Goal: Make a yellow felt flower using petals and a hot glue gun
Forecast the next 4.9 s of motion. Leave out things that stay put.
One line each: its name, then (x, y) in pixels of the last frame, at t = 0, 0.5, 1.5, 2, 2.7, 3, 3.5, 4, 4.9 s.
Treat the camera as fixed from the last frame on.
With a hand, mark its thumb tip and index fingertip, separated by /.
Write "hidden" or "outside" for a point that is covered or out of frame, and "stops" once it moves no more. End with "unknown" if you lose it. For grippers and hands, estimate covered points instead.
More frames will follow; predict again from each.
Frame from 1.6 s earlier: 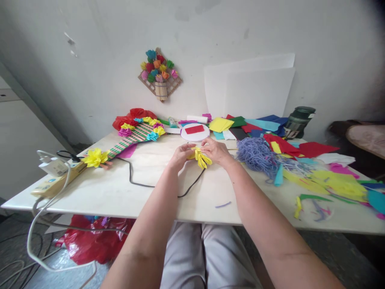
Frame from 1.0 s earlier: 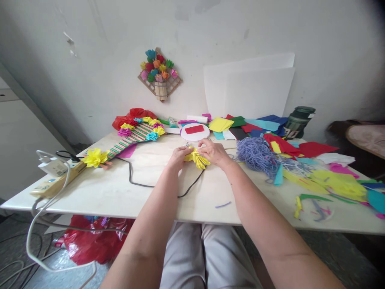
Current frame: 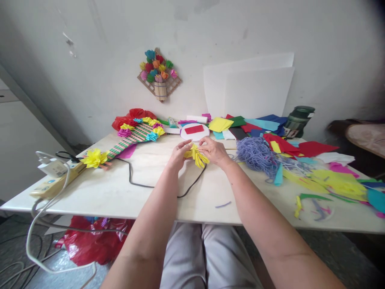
left hand: (193, 145)/(193, 141) (191, 151)/(195, 146) stops
right hand: (200, 149)/(197, 152) (200, 148)/(198, 150) (200, 146)/(198, 148) (200, 147)/(198, 147) (200, 147)/(198, 147) (201, 147)/(198, 146) (202, 146)/(200, 148) (200, 147)/(198, 147) (201, 147)/(197, 143)

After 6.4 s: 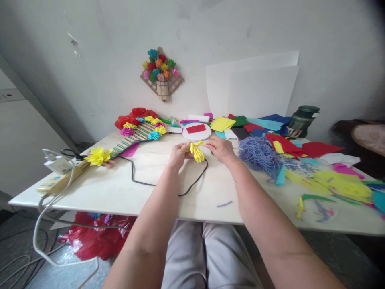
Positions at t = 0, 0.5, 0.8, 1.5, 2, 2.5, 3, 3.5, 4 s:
yellow felt petal bunch: (197, 152) (196, 152) (196, 151) (193, 148) (191, 145) (191, 144) (183, 140) (188, 146) (190, 147)
thin wooden stick: (235, 149) (240, 154) (242, 156) (246, 159) (243, 160) (238, 161) (238, 161) (238, 161) hidden
white hot glue gun: hidden hidden hidden (195, 155) (195, 155) (191, 154) (199, 151) (214, 136) (213, 139)
left hand: (192, 142)/(192, 146) (191, 142)/(192, 146) (191, 142)/(191, 145) (187, 140)/(188, 143) (184, 139)/(186, 141) (184, 138)/(184, 140) (175, 135)/(177, 138) (182, 138)/(183, 142) (183, 139)/(184, 143)
right hand: (205, 144)/(205, 146) (206, 145)/(205, 146) (207, 145)/(205, 146) (220, 150)/(220, 151) (215, 149)/(214, 148) (194, 154)/(191, 150) (201, 153)/(200, 147) (208, 142)/(209, 144) (206, 147)/(208, 148)

